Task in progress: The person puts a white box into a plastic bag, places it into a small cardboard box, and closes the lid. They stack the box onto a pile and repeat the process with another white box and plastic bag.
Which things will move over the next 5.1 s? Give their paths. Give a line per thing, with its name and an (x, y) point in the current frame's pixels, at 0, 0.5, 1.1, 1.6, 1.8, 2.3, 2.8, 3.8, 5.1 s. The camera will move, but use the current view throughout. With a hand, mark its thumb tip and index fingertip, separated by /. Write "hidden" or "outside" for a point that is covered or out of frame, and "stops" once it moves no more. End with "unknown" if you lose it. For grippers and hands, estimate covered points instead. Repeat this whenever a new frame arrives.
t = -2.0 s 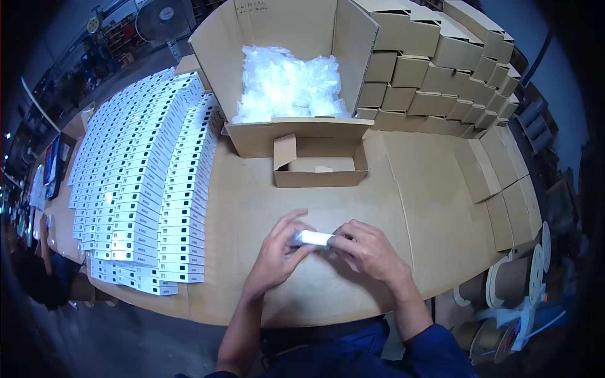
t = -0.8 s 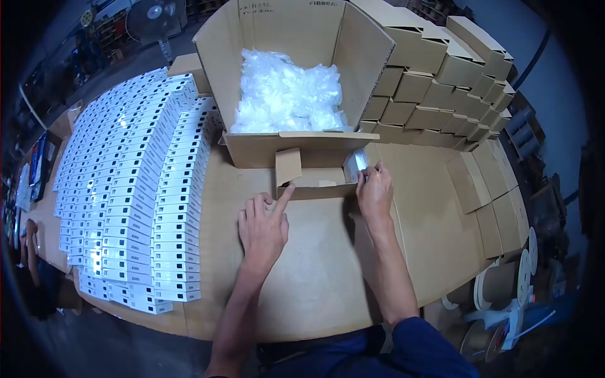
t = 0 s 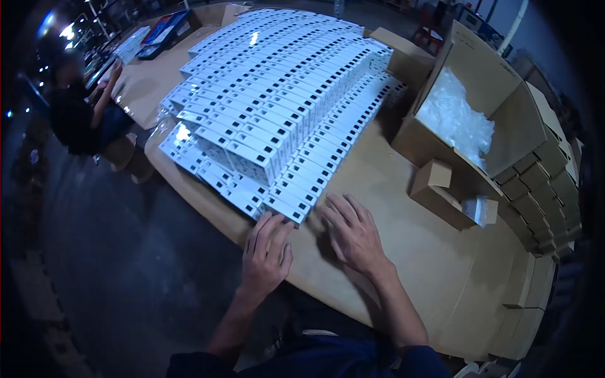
white square box with logo: (284, 212) (281, 224) (379, 232) (502, 151) (502, 121) (488, 95) (514, 123) (451, 268) (438, 275)
clear plastic bag: hidden hidden hidden hidden hidden (478, 85) (492, 128) (428, 272) (422, 266)
left hand: (287, 246)/(289, 224) (284, 242)/(291, 226) (365, 259)/(380, 251) (466, 102)/(465, 94) (452, 91)/(451, 83) (478, 73)/(472, 73) (483, 101)/(480, 99) (421, 248)/(420, 245) (437, 244)/(438, 241)
right hand: (334, 235)/(323, 207) (328, 233)/(307, 205) (403, 246)/(405, 211) (507, 156)/(500, 150) (501, 121)/(496, 114) (478, 87)/(483, 88) (517, 124)/(508, 138) (439, 277)/(438, 273) (426, 285)/(425, 284)

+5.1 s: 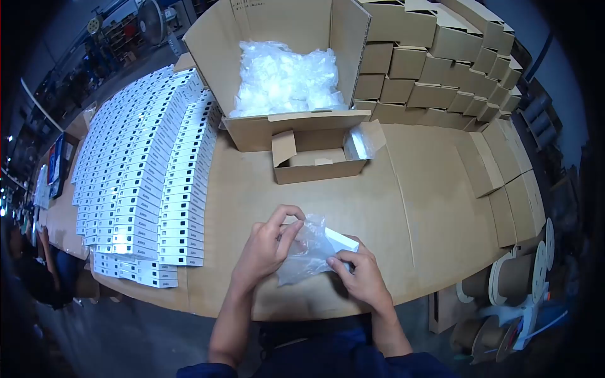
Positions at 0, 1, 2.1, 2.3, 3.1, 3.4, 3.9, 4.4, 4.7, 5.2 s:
white square box with logo: (337, 246) (370, 211) (307, 236) (304, 230) (301, 238) (299, 239) (312, 236) (309, 239) (308, 242) (314, 240)
clear plastic bag: (304, 251) (305, 241) (305, 248) (304, 244) (301, 234) (298, 242) (309, 235) (308, 233) (305, 239) (309, 241)
left hand: (298, 225)/(298, 220) (311, 262)/(293, 234) (282, 241)/(296, 228) (279, 239)/(292, 225) (270, 234)/(282, 222) (267, 232)/(283, 224) (293, 234)/(298, 225) (284, 225)/(292, 226) (277, 226)/(287, 227) (304, 250)/(307, 236)
right hand: (329, 262)/(332, 260) (379, 225)/(378, 208) (312, 215)/(317, 210) (328, 224)/(318, 198) (332, 227)/(329, 224) (327, 227)/(325, 225) (335, 221)/(336, 219) (315, 254)/(308, 239) (318, 250)/(314, 235) (322, 250)/(321, 229)

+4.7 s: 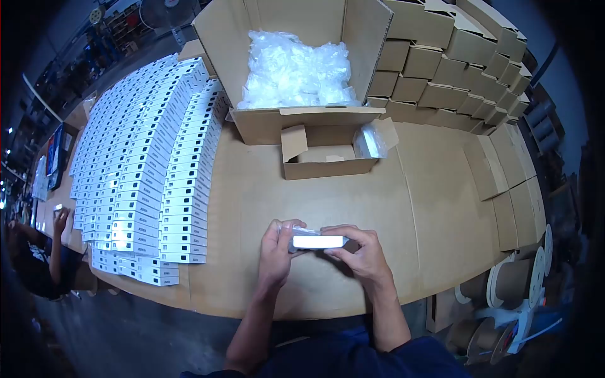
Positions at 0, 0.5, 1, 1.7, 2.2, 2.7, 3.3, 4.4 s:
white square box with logo: (318, 242) (324, 241) (318, 222) (360, 134) (359, 142) stops
clear plastic bag: (315, 238) (319, 241) (310, 220) (358, 130) (358, 141) stops
white square box with logo: hidden hidden hidden hidden hidden (175, 258) (170, 262) (277, 190)
left hand: (285, 224)/(296, 225) (314, 250)/(317, 236) (313, 236)/(307, 202) (292, 195)/(293, 161) (290, 196)/(293, 161) (284, 208)/(282, 182) (189, 283)/(170, 267) (283, 231)/(277, 209)
right hand: (328, 250)/(325, 235) (332, 250)/(332, 229) (347, 235)/(340, 227) (370, 152)/(372, 144) (361, 149)/(364, 149) (350, 162)/(360, 143) (213, 263)/(185, 248) (285, 193)/(275, 167)

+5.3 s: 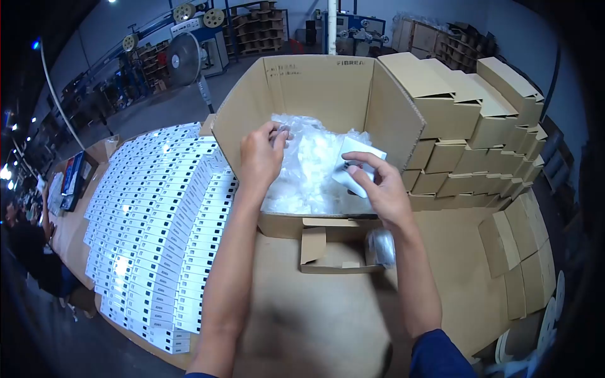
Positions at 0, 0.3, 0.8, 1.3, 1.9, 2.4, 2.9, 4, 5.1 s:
white square box with logo: (359, 166) (355, 193) (345, 328) (342, 345) (361, 332) (361, 337) (357, 342) (355, 339) (324, 334)
clear plastic bag: (286, 138) (328, 242) (340, 358) (337, 362) (330, 342) (343, 350) (328, 348) (335, 347) (325, 344)
left hand: (287, 135)/(282, 130) (300, 206)/(307, 201) (309, 349)/(334, 347) (326, 360)/(325, 352) (324, 346)/(298, 322) (342, 357)/(337, 344) (326, 333)/(317, 332) (336, 358)/(326, 335) (296, 334)/(310, 320)
right hand: (349, 169)/(345, 160) (344, 211)/(344, 208) (362, 323)/(350, 327) (349, 343)/(334, 347) (345, 349)/(348, 344) (349, 353)/(353, 347) (345, 359)/(349, 353) (374, 345)/(364, 345) (350, 333)/(348, 330)

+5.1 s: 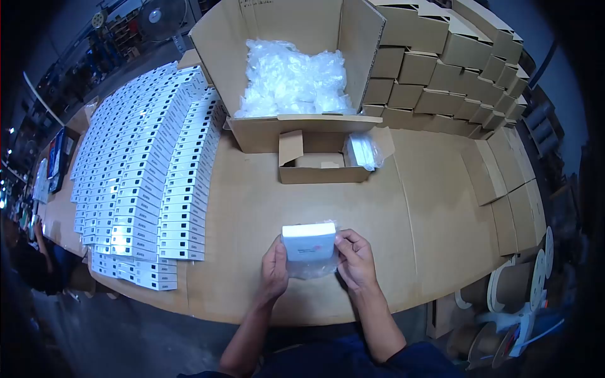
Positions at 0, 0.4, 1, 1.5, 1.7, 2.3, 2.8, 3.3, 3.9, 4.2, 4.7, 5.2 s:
white square box with logo: (309, 242) (313, 245) (320, 246) (314, 249) (313, 251) (317, 241) (341, 160) (344, 146) (347, 150) stops
clear plastic bag: (311, 253) (313, 242) (318, 242) (313, 242) (310, 245) (313, 243) (338, 158) (344, 145) (347, 150) stops
left hand: (280, 243)/(294, 228) (278, 241)/(292, 224) (299, 239)/(307, 233) (289, 235)/(298, 242) (286, 235)/(295, 238) (300, 252)/(306, 236) (285, 207)/(287, 174) (289, 198)/(291, 166) (283, 205)/(291, 168) (273, 222)/(271, 208) (193, 281)/(174, 263) (194, 286)/(187, 274)
right hand: (336, 239)/(335, 236) (344, 237)/(345, 234) (337, 240)/(340, 230) (333, 244)/(324, 240) (331, 254)/(322, 243) (331, 252)/(325, 232) (359, 178)/(362, 172) (352, 158)/(357, 150) (349, 168)/(352, 158) (327, 191)/(330, 161) (215, 258)/(188, 245) (210, 259)/(183, 238)

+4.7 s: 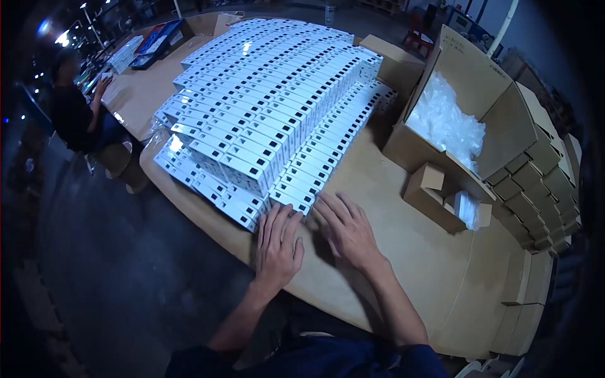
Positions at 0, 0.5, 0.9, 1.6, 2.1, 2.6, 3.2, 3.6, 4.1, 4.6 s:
white square box with logo: (286, 212) (286, 221) (347, 236) (497, 120) (499, 103) (503, 143) (472, 249) (454, 253) (443, 261) (443, 263)
clear plastic bag: hidden hidden hidden hidden (469, 83) (482, 157) (444, 249) (437, 262) (435, 252) (431, 240)
left hand: (298, 239)/(298, 214) (288, 243)/(295, 229) (337, 265)/(354, 258) (444, 102)/(436, 93) (461, 82)/(458, 82) (461, 157)/(456, 158) (436, 247)/(429, 247) (430, 243)/(436, 228) (421, 231)/(426, 225) (433, 241)/(434, 235)
right hand: (332, 229)/(319, 205) (331, 228)/(324, 196) (381, 248)/(387, 209) (493, 124)/(488, 117) (481, 101)/(489, 95) (502, 154)/(496, 152) (440, 266)/(458, 256) (454, 264)/(451, 259) (447, 266)/(446, 259) (439, 270)/(436, 259)

